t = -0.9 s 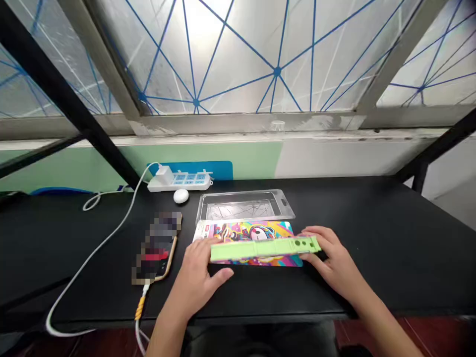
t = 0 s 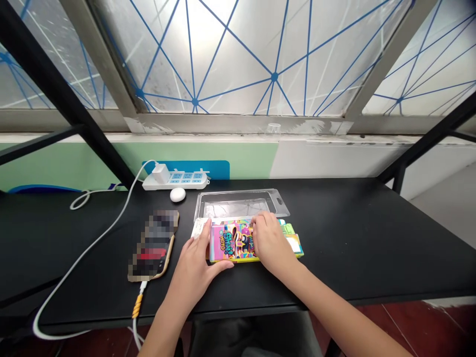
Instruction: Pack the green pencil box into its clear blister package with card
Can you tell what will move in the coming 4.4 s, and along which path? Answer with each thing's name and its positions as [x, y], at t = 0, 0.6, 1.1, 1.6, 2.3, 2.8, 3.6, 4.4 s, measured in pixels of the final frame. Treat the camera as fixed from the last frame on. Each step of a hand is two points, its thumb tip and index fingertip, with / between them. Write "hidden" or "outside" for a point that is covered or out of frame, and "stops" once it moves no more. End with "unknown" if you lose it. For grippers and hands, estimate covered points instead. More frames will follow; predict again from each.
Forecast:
green pencil box with cartoon lid: [255, 242] [253, 244] [250, 243] [254, 246] [257, 232] [237, 204] [232, 203] [233, 206]
colorful cartoon backing card: [244, 239] [244, 239] [244, 239] [244, 239] [244, 239] [244, 239] [252, 261] [282, 247]
left hand: [228, 260]/[212, 219] [217, 247]/[215, 229] [224, 264]/[213, 226] [204, 275]/[203, 227] [227, 248]/[215, 220] [223, 219]/[210, 201] [246, 203]/[238, 190] [245, 203]/[243, 195]
right hand: [255, 227]/[250, 229] [288, 284]/[281, 266] [291, 267]/[290, 227] [295, 247]/[291, 234] [286, 241]/[284, 214] [263, 211]/[260, 196] [249, 278]/[238, 245] [276, 211]/[286, 215]

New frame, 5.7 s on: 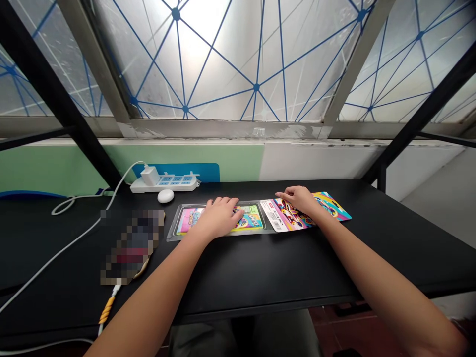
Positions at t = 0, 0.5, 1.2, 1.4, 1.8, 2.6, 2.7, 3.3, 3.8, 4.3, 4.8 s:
green pencil box with cartoon lid: [220, 219] [218, 217] [239, 217] [217, 218] [225, 212] [243, 200] [242, 205] [241, 205] [246, 201] [246, 204] hidden
clear plastic blister shell: [221, 220] [218, 218] [239, 218] [213, 221] [223, 214] [244, 200] [243, 204] [242, 205] [246, 201] [246, 203] hidden
colorful cartoon backing card: [304, 212] [283, 220] [290, 217] [271, 217] [249, 217] [246, 207] [244, 214] [243, 219] [244, 201] [244, 199] [239, 206]
left hand: [243, 210]/[239, 202] [244, 203]/[244, 196] [220, 182]/[225, 191] [213, 177]/[225, 189] [223, 194]/[223, 200] [241, 202]/[226, 202] [240, 202]/[227, 199] [236, 213]/[227, 193] [243, 216]/[237, 184] [243, 207]/[230, 202] [213, 195]/[207, 192]
right hand: [275, 192]/[288, 202] [257, 198]/[266, 207] [275, 213]/[273, 196] [247, 214]/[248, 196] [236, 209]/[238, 195] [268, 206]/[269, 203] [265, 212]/[260, 208] [255, 210]/[256, 191] [260, 210]/[265, 184] [263, 209]/[258, 200] [249, 223]/[244, 202]

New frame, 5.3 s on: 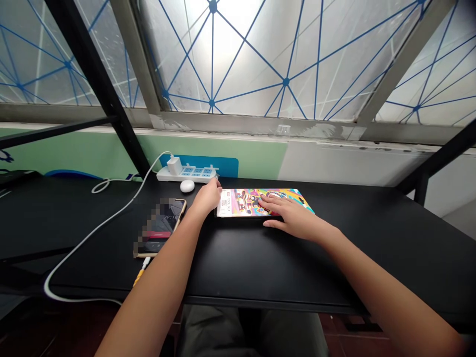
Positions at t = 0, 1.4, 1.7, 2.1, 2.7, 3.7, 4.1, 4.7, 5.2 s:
green pencil box with cartoon lid: hidden [246, 201] [236, 195] [246, 195] [250, 199] [243, 197] [252, 236] [250, 210] [259, 208]
clear plastic blister shell: hidden [247, 201] [238, 195] [249, 195] [251, 186] stops
colorful cartoon backing card: [263, 203] [308, 207] [332, 206] [273, 245] [261, 236] stops
left hand: [221, 188]/[220, 189] [246, 199]/[240, 187] [235, 194]/[232, 185] [245, 194]/[242, 186] [250, 199]/[247, 191] [238, 194]/[232, 185] [233, 242]/[238, 226] [241, 222]/[240, 203] [240, 221]/[233, 184]
right hand: [265, 224]/[258, 204] [282, 213]/[273, 200] [305, 202]/[289, 193] [233, 259]/[226, 239] [261, 200]/[261, 195] [260, 199]/[262, 190] [281, 242]/[268, 230] [269, 219]/[265, 200] [281, 195]/[281, 194]

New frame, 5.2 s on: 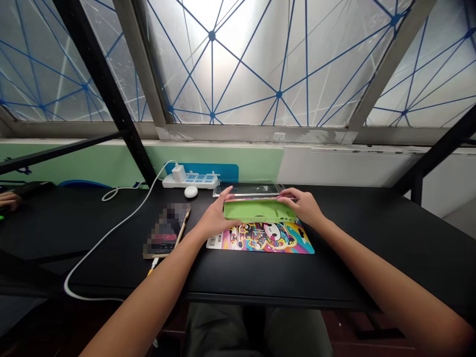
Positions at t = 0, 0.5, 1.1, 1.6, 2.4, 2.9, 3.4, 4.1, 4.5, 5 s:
green pencil box with cartoon lid: [259, 210] [265, 212] [259, 211] [258, 209] [266, 198] [258, 209] [252, 213] [261, 211] [258, 215] [259, 217]
colorful cartoon backing card: [260, 237] [260, 237] [260, 237] [260, 271] [258, 220] [253, 219] stops
left hand: [241, 223]/[233, 189] [242, 225]/[228, 186] [233, 205]/[228, 212] [248, 236]/[234, 202] [240, 212]/[239, 217] [229, 195]/[231, 203] [245, 215]/[235, 195] [238, 208]/[235, 192] [238, 207]/[238, 205] [231, 197]/[236, 200]
right hand: [279, 197]/[279, 196] [290, 190]/[288, 193] [278, 217]/[278, 205] [281, 207]/[282, 200] [290, 198]/[292, 195] [278, 201]/[276, 196] [256, 206]/[263, 204] [265, 194]/[263, 196] [258, 242]/[263, 240] [284, 248]/[270, 211]

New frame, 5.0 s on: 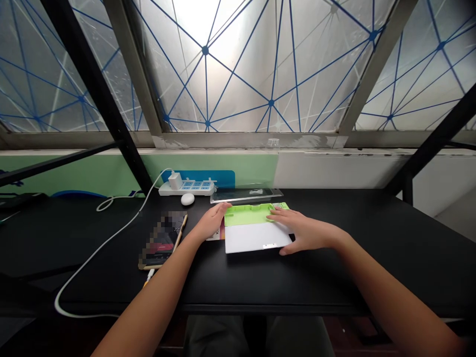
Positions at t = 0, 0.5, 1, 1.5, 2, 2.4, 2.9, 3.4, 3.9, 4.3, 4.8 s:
green pencil box with cartoon lid: [257, 222] [258, 213] [255, 193] [248, 191] [244, 196] [244, 195] [244, 197] [244, 203] [241, 208] stops
clear plastic blister shell: [247, 195] [247, 195] [247, 195] [247, 195] [247, 195] [246, 195] [247, 195] [244, 203] [241, 208] stops
colorful cartoon backing card: [221, 231] [221, 231] [221, 231] [221, 231] [221, 231] [252, 223] [254, 235] [294, 210] [297, 212] [311, 208] [310, 210]
left hand: [228, 203]/[233, 206] [236, 215]/[230, 199] [237, 203]/[233, 186] [233, 191]/[227, 185] [235, 197]/[231, 191] [238, 197]/[238, 192] [239, 194]/[239, 196] [245, 201]/[241, 195] [249, 206]/[245, 202] [249, 208]/[247, 202] [249, 209]/[251, 205]
right hand: [282, 253]/[267, 216] [281, 224]/[278, 196] [274, 202]/[273, 184] [262, 195]/[262, 184] [256, 203]/[254, 201] [238, 222]/[245, 215] [242, 217]/[252, 217] [282, 197]/[293, 206] [279, 198]/[284, 205] [288, 197]/[292, 201] [278, 200]/[285, 205]

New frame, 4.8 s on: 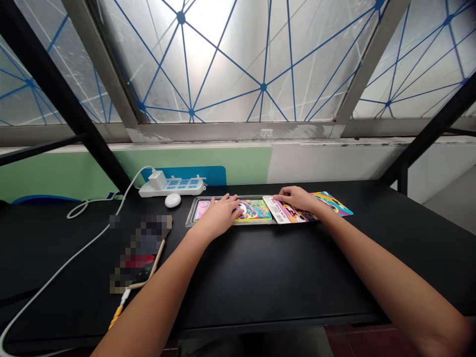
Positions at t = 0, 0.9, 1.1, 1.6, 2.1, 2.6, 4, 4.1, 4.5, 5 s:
green pencil box with cartoon lid: [235, 210] [234, 210] [233, 210] [238, 214] [230, 215] hidden [251, 213] [251, 225] [245, 239] [248, 229]
clear plastic blister shell: [235, 211] [234, 211] [234, 211] [238, 215] [229, 216] hidden [252, 213] [251, 225] [246, 240] [249, 229]
colorful cartoon backing card: [307, 207] [307, 207] [302, 210] [292, 214] [284, 215] [261, 214] [252, 220] [250, 237] [247, 244] [253, 240]
left hand: [241, 210]/[243, 205] [243, 209]/[247, 207] [245, 207]/[251, 203] [236, 194]/[238, 193] [217, 183]/[225, 187] [218, 197]/[218, 188] [216, 198]/[222, 201] [222, 215]/[226, 214] [237, 238]/[233, 223] [247, 240]/[237, 210]
right hand: [273, 198]/[280, 202] [271, 194]/[280, 198] [262, 196]/[269, 197] [260, 204]/[261, 201] [256, 212]/[258, 200] [252, 199]/[258, 195] [294, 216]/[301, 217] [292, 236]/[296, 238] [284, 250]/[290, 244] [270, 244]/[261, 211]

